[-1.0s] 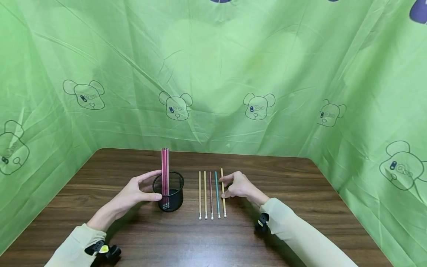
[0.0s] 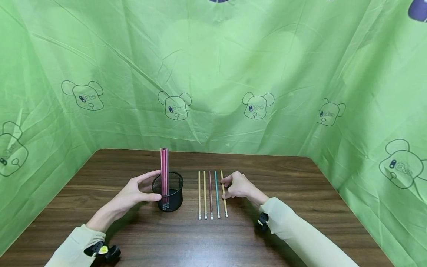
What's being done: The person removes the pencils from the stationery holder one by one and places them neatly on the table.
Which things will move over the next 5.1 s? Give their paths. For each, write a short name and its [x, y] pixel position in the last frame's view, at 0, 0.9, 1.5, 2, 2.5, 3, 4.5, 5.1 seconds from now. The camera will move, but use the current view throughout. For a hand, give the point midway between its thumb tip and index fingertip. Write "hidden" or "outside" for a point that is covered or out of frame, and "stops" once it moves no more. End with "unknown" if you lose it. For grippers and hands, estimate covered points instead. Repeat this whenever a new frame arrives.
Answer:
right hand: [220, 192] [219, 192] [220, 189] [214, 185] [198, 178] [177, 175] [167, 170] [166, 171]

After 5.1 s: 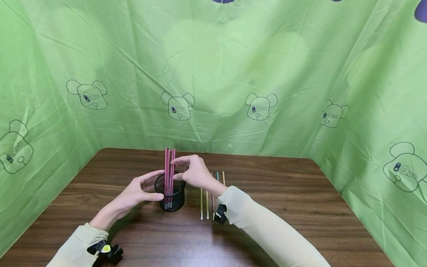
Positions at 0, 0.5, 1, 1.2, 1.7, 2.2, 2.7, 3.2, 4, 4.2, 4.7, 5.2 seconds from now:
pink patterned pencil: [173, 177] [172, 177] [173, 176] [174, 174] [177, 171] [180, 169] [181, 164] [182, 160] [192, 157] [199, 159] [217, 168] [228, 180]
right hand: [169, 171] [168, 175] [168, 172] [168, 171] [171, 168] [175, 164] [176, 158] [178, 154] [188, 150] [195, 153] [214, 163] [225, 175]

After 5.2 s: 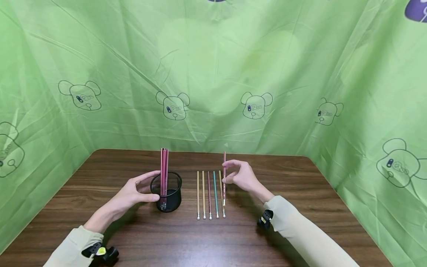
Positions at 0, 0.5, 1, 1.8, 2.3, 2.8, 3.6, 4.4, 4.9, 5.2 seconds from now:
pink patterned pencil: [224, 179] [229, 186] [229, 190] [229, 191] stops
right hand: [222, 174] [226, 182] [225, 185] [225, 187] [225, 189] [226, 191] [224, 190] [224, 190] [225, 185] [219, 181]

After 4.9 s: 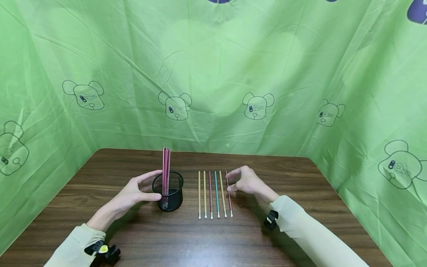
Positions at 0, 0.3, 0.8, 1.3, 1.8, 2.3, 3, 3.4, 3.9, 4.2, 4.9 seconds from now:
dark pink pencil: hidden hidden hidden hidden hidden hidden [167, 176] [168, 174] [169, 168] [173, 162] [178, 148]
right hand: [226, 185] [221, 181] [202, 177] [183, 174] [170, 172] [164, 172] [163, 170] [164, 167] [165, 163] [169, 157] [175, 141]

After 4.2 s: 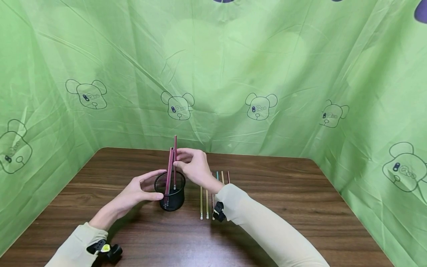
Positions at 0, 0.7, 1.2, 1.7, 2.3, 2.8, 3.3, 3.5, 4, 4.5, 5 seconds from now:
dark pink pencil: [175, 162] [180, 148] [192, 148] [210, 162] [230, 177] [238, 187] [240, 192] [240, 192] [240, 195] stops
right hand: [171, 157] [178, 141] [190, 140] [209, 154] [228, 169] [237, 179] [238, 184] [238, 185] [238, 188] stops

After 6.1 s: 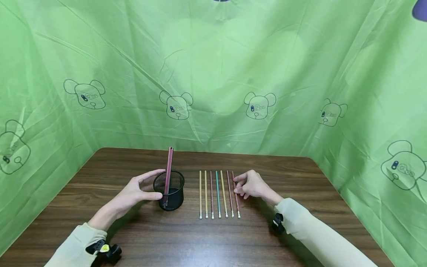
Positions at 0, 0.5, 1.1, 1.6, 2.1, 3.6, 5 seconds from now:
dark blue pencil: hidden hidden hidden hidden hidden [172, 175] [177, 161]
right hand: [233, 187] [234, 186] [216, 182] [195, 178] [176, 172] [166, 171] [172, 158]

